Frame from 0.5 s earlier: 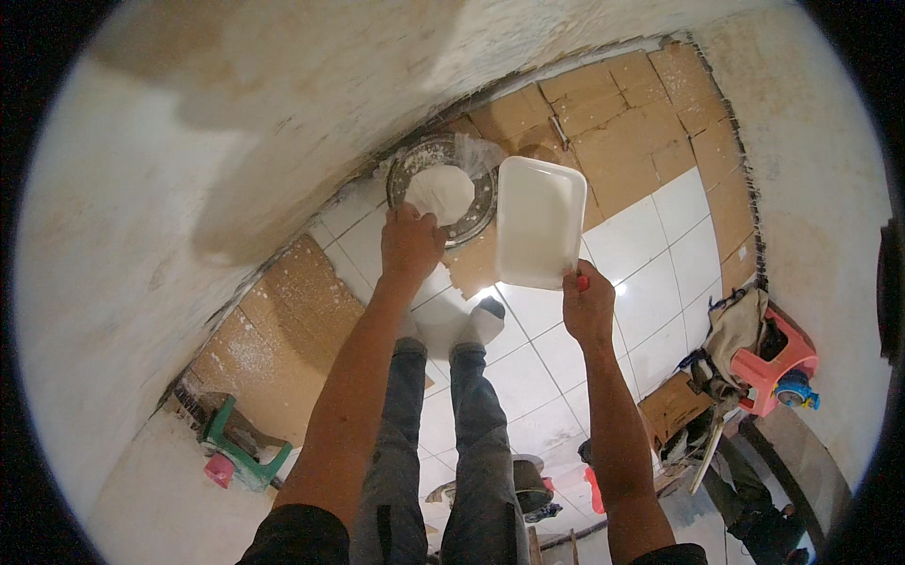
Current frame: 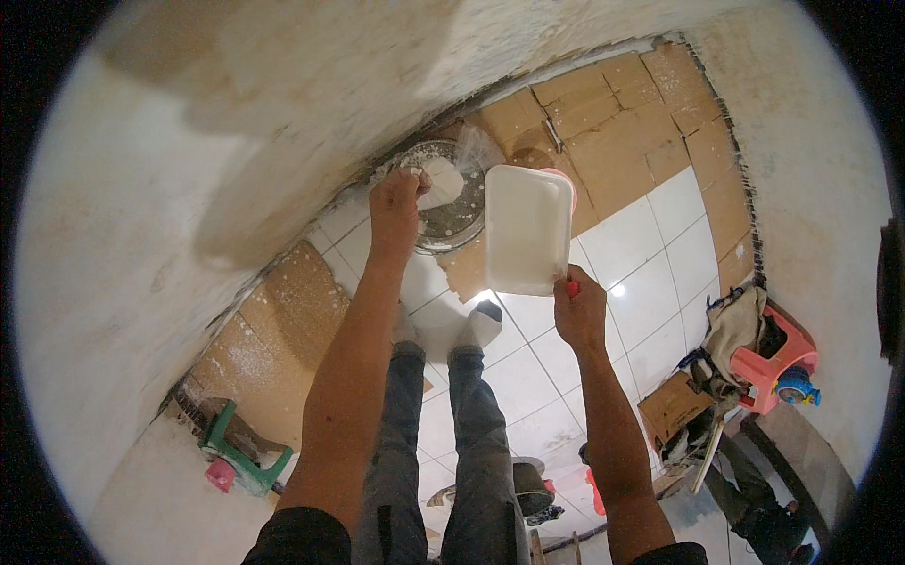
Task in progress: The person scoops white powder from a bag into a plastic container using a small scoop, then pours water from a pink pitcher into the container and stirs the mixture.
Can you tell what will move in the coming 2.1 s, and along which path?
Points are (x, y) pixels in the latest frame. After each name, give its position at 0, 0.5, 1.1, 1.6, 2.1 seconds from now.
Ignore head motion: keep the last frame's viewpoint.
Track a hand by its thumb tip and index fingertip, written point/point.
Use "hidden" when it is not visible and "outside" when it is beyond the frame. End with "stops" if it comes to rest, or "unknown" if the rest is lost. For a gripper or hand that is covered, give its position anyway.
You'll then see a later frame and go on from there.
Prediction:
white rectangular plastic container: (529, 230) (530, 233) (521, 237) (505, 238) (490, 244)
clear plastic bag of white powder: (440, 182) (432, 181) (432, 195) (423, 195) (423, 195)
small red-handled scoop: (573, 288) (576, 290) (569, 292) (558, 293) (547, 303)
left hand: (412, 175)/(422, 179) (442, 215)/(444, 221) (427, 238)/(421, 239) (433, 235)/(463, 229) (420, 234)/(466, 221)
right hand: (562, 277)/(559, 275) (565, 278)/(562, 273) (556, 285)/(555, 278) (547, 284)/(545, 275) (534, 290)/(532, 288)

